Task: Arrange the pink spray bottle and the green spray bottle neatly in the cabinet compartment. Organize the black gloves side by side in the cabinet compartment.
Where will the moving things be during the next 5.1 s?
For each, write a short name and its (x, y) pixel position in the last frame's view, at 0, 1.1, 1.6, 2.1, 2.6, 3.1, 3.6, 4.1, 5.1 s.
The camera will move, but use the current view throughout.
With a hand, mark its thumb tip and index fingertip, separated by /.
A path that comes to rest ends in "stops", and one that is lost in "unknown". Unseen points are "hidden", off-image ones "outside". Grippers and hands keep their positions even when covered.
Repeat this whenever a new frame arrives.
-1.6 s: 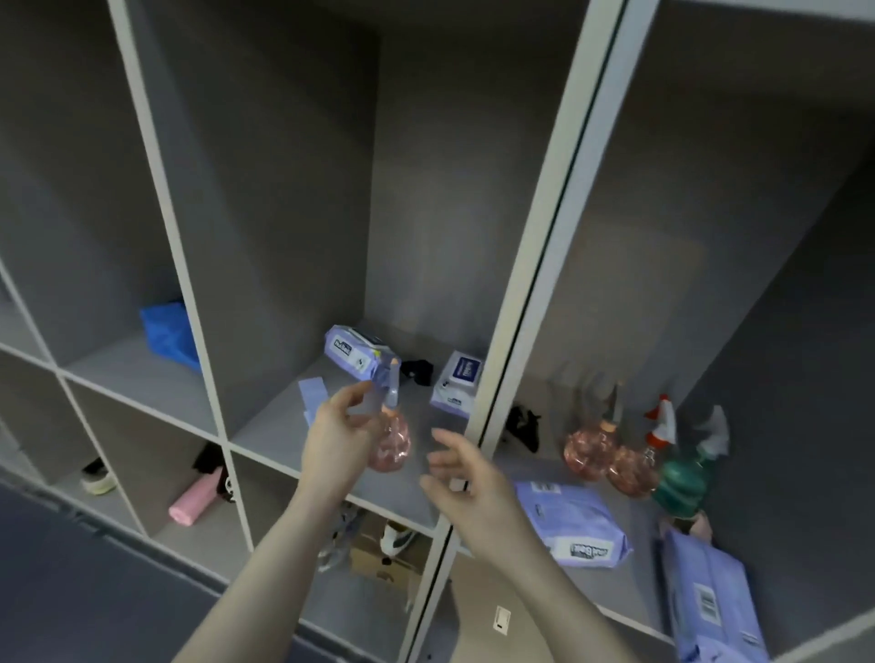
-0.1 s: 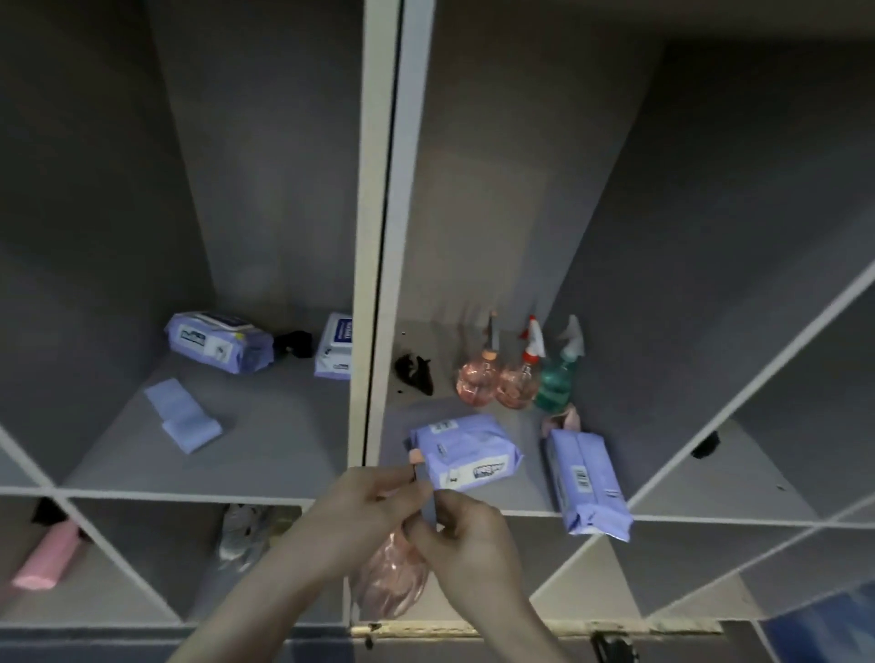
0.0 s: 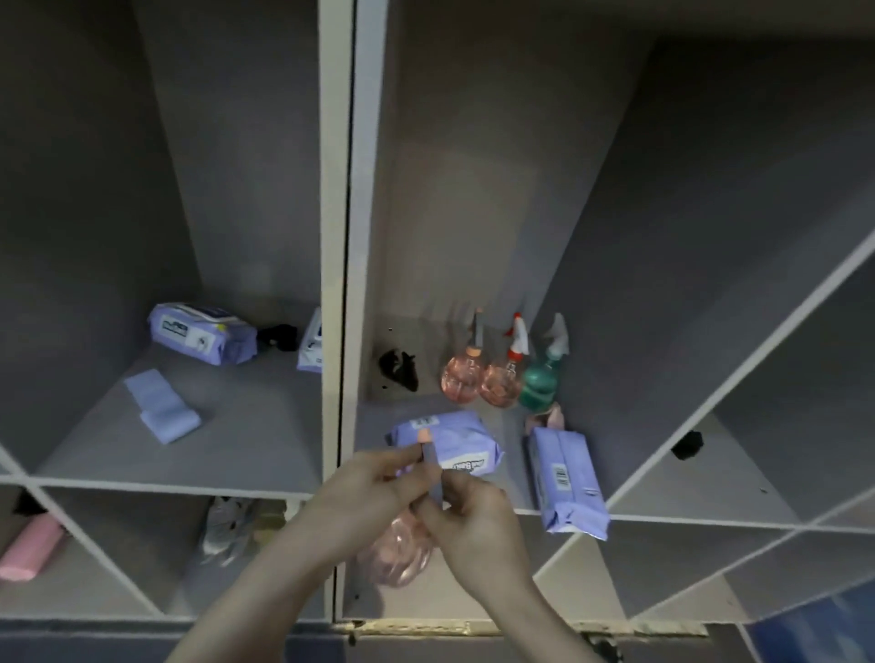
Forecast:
pink spray bottle with grey trigger: (405, 533) (433, 373) (427, 373) (425, 354) (424, 362) (431, 366) stops
black and grey fingerless glove: (398, 368) (398, 368) (399, 381) (399, 395) (400, 390) (413, 379) (465, 352) (514, 398) (678, 497)
left hand: (450, 464)/(455, 463) (418, 337)/(416, 336) unknown
right hand: (414, 495)/(413, 505) (445, 342)/(444, 344) (430, 345)/(435, 344) (429, 328)/(427, 334) (426, 331)/(429, 329) (428, 332)/(430, 342) (472, 351)/(460, 344) (541, 403)/(526, 398) (724, 529)/(725, 516)

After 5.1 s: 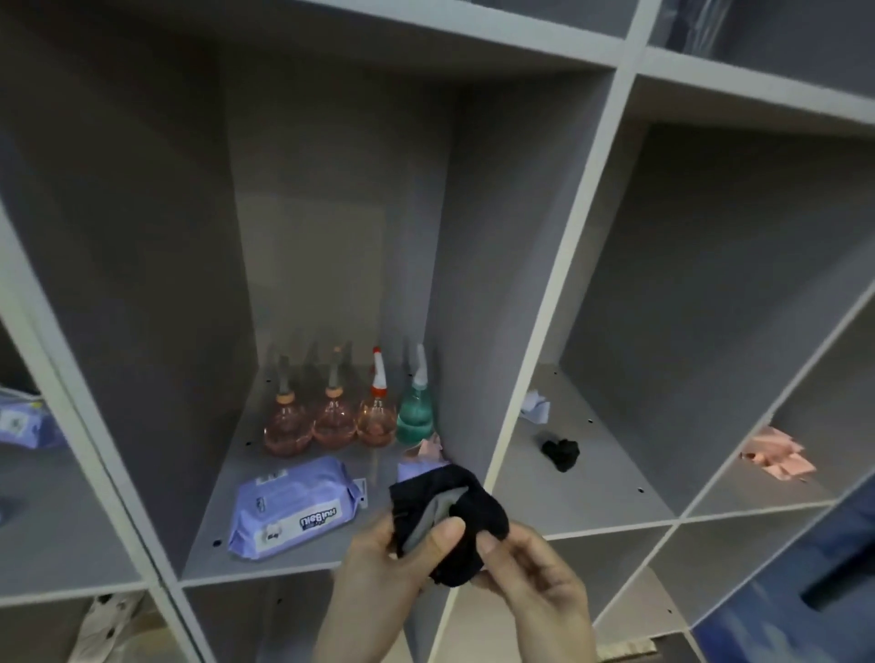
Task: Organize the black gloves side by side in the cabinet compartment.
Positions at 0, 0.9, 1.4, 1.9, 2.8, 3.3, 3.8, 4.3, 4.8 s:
black and grey fingerless glove: (448, 519) (709, 435) (693, 418) (664, 409) (652, 406) (703, 414) (670, 407) (651, 398) (661, 392)
black and grey fingerless glove: hidden hidden hidden hidden (634, 389) (667, 385) (641, 402) (663, 405) (682, 407)
left hand: (457, 527)/(449, 502) (663, 445)/(645, 433) (632, 411)/(628, 414) (613, 387)/(604, 389) (598, 379)/(589, 374) (696, 401)/(642, 376) (613, 384)/(625, 394) (572, 377)/(584, 372) (583, 370)/(582, 359)
right hand: (472, 548)/(470, 534) (729, 452)/(665, 435) (676, 408)/(641, 400) (641, 404)/(619, 400) (640, 406)/(650, 397) (660, 388)/(628, 382) (642, 407)/(628, 389) (681, 388)/(646, 376) (696, 393)/(673, 366)

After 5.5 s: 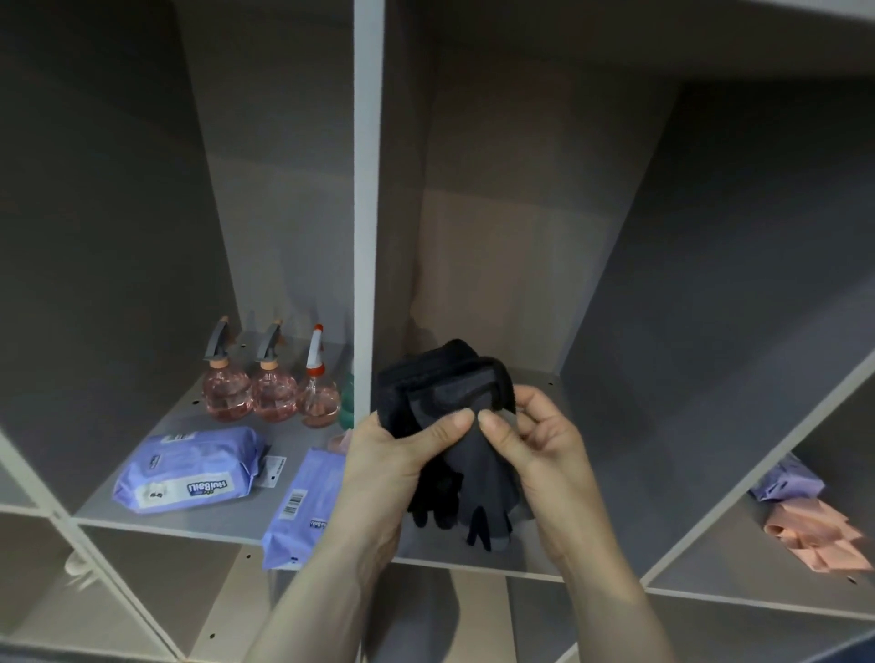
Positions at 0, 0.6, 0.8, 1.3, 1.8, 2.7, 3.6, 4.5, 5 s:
black and grey fingerless glove: hidden (429, 436) (433, 441) (394, 411) (465, 390) hidden (451, 456) (436, 476) (437, 454)
black and grey fingerless glove: (472, 444) (479, 420) (519, 413) (525, 433) (510, 423) hidden hidden hidden hidden
left hand: (468, 419)/(463, 393) (434, 379)/(450, 380) (426, 387)/(429, 371) (364, 371)/(377, 352) (443, 398)/(468, 380) (493, 480)/(542, 427) (455, 457)/(466, 428) (421, 541)/(433, 519) (427, 497)/(428, 482)
right hand: (475, 414)/(478, 390) (443, 430)/(477, 403) (504, 418)/(489, 410) (543, 420)/(526, 398) (514, 421)/(498, 396) (513, 424)/(496, 406) (500, 489)/(490, 476) (459, 547)/(454, 505) (501, 501)/(495, 468)

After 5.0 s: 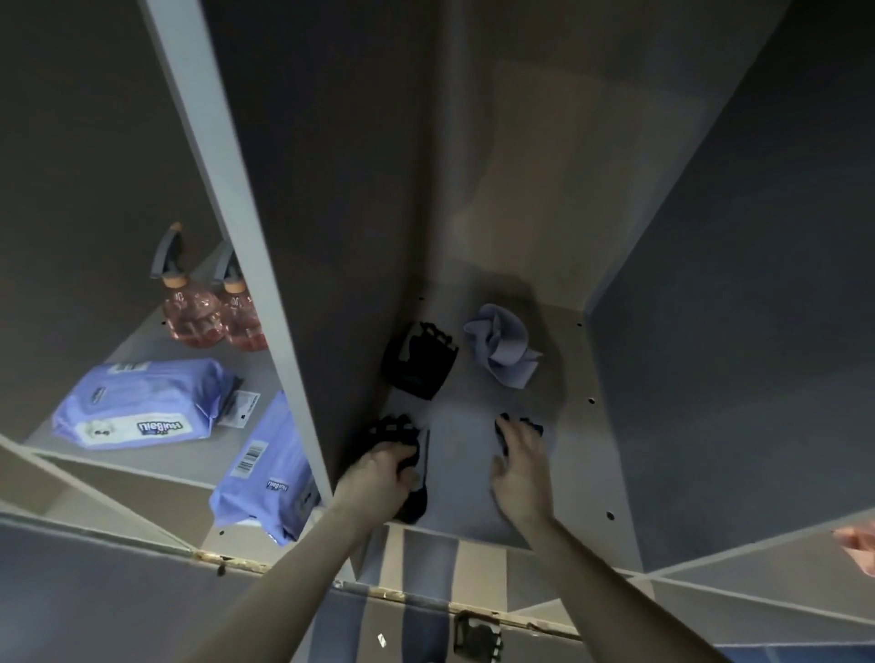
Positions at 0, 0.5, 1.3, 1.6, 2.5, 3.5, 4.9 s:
black and grey fingerless glove: (394, 458) (396, 490) stops
black and grey fingerless glove: (518, 429) (508, 409) (547, 377) (539, 358) (508, 383) (518, 365) (496, 372)
left hand: (410, 460)/(415, 440) (489, 419)/(479, 395) (511, 370)/(511, 317) (515, 354)/(516, 349) (507, 323)/(494, 335) (485, 319)/(491, 319) (447, 341)/(450, 311)
right hand: (501, 464)/(499, 426) (505, 425)/(500, 413) (551, 411)/(579, 411) (558, 376)/(565, 366) (569, 359)/(551, 363) (605, 347)/(558, 347) (556, 377)/(600, 322)

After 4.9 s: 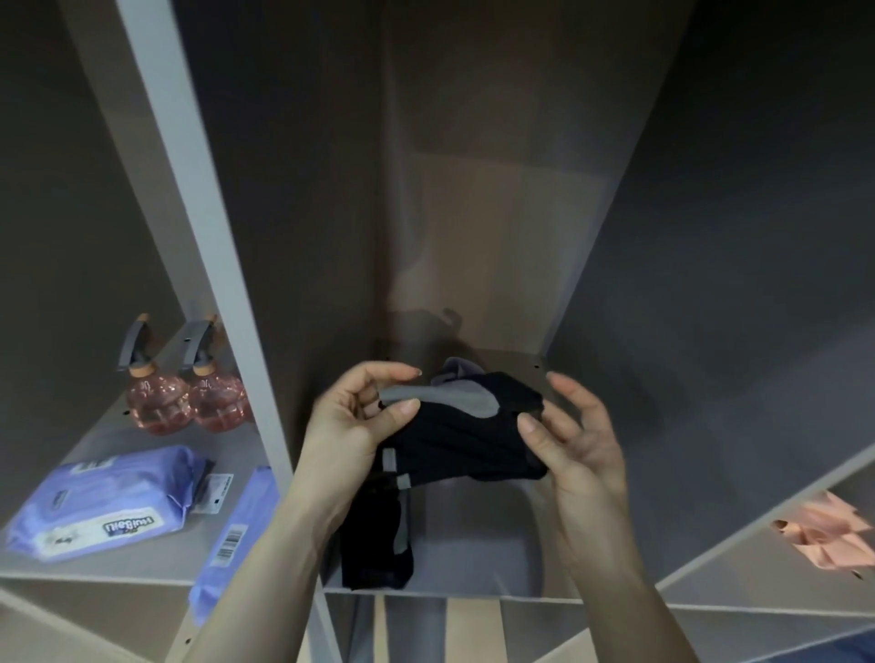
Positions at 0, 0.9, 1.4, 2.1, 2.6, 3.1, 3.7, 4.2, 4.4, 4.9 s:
black and grey fingerless glove: (461, 429) (454, 372) (443, 387) (474, 404) (457, 468) (441, 494) (360, 440) (354, 437) (359, 442) (417, 449)
black and grey fingerless glove: (396, 409) (396, 409) (396, 409) (396, 409) (396, 409) (396, 409) (396, 409) (411, 399) (447, 420) (535, 412)
left hand: (417, 404)/(417, 378) (432, 375)/(442, 360) (423, 377)/(436, 380) (430, 367)/(459, 359) (454, 458)/(447, 411) (446, 490)/(449, 489) (372, 451)/(370, 429) (365, 446)/(366, 431) (368, 448)/(368, 436) (414, 442)/(421, 432)
right hand: (513, 424)/(543, 373) (492, 430)/(521, 392) (480, 424)/(487, 386) (485, 426)/(491, 387) (471, 434)/(460, 412) (446, 459)/(444, 441) (402, 464)/(401, 426) (407, 467)/(404, 439) (447, 514)/(450, 494) (517, 445)/(492, 429)

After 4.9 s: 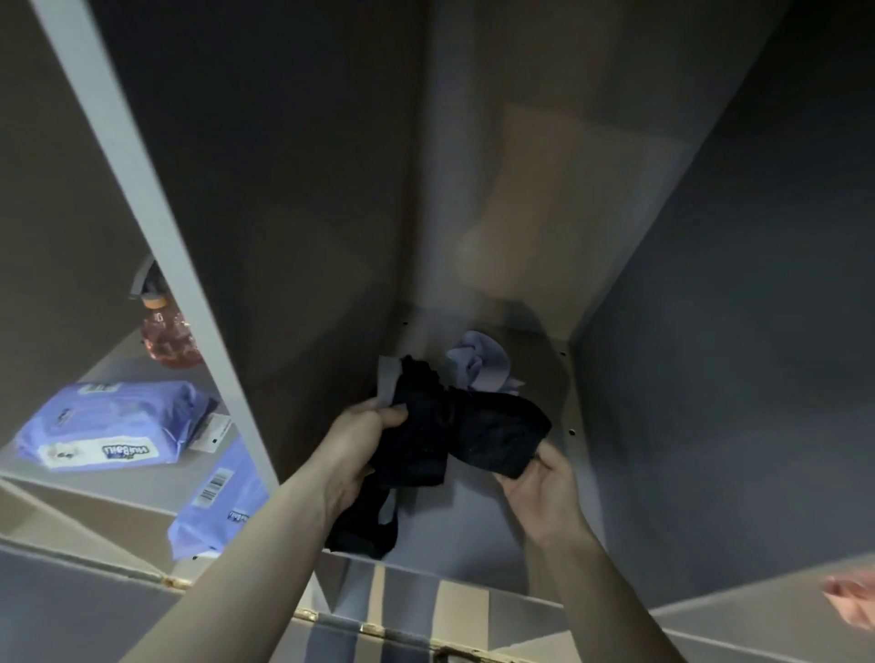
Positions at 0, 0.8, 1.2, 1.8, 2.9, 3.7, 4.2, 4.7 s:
black and grey fingerless glove: (366, 522) (366, 522) (366, 522) (366, 522) (363, 492) (362, 508) stops
black and grey fingerless glove: (410, 424) (437, 454) (436, 449) (479, 470) (451, 516) (424, 515) (432, 514) (432, 514)
black and grey fingerless glove: (498, 431) (516, 500) (458, 487) (481, 492) (451, 518) (425, 515) (432, 514) (432, 514)
black and grey fingerless glove: (397, 392) (397, 392) (397, 392) (397, 392) (397, 392) (397, 392) (397, 392) (410, 404)
left hand: (408, 417)/(417, 407) (427, 416)/(453, 425) (436, 396)/(478, 408) (465, 453)/(452, 420) (390, 530)/(403, 498) (395, 476)/(402, 451) (365, 404)/(360, 391) (384, 400)/(395, 410)
right hand: (519, 438)/(496, 416) (522, 435)/(523, 391) (463, 480)/(441, 405) (498, 470)/(494, 440) (437, 549)/(443, 532) (430, 485)/(432, 459) (387, 440)/(377, 423) (429, 394)/(429, 382)

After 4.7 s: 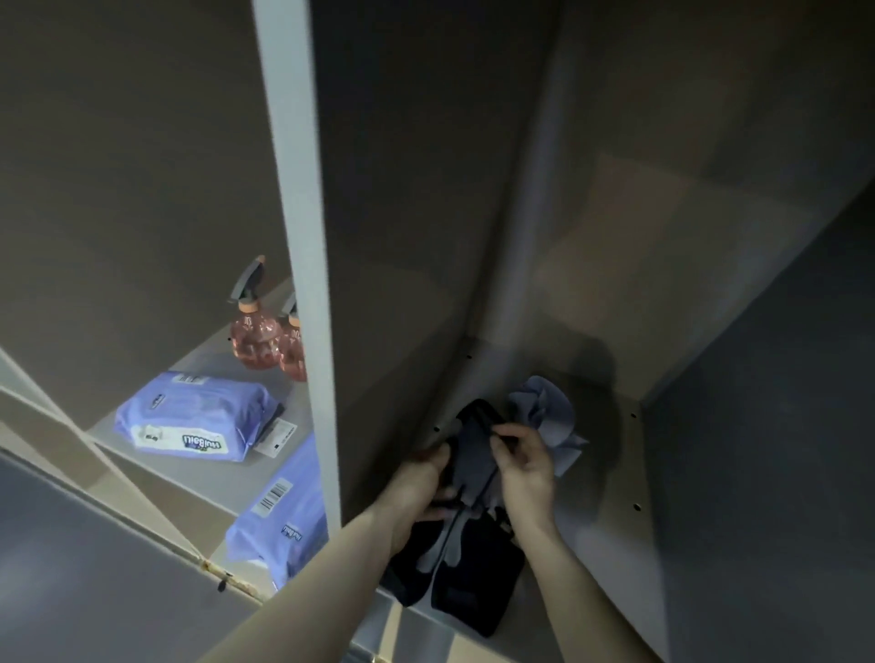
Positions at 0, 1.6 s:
black and grey fingerless glove: (473, 451) outside
left hand: (447, 442)/(456, 453) outside
right hand: (493, 443)/(495, 431) outside

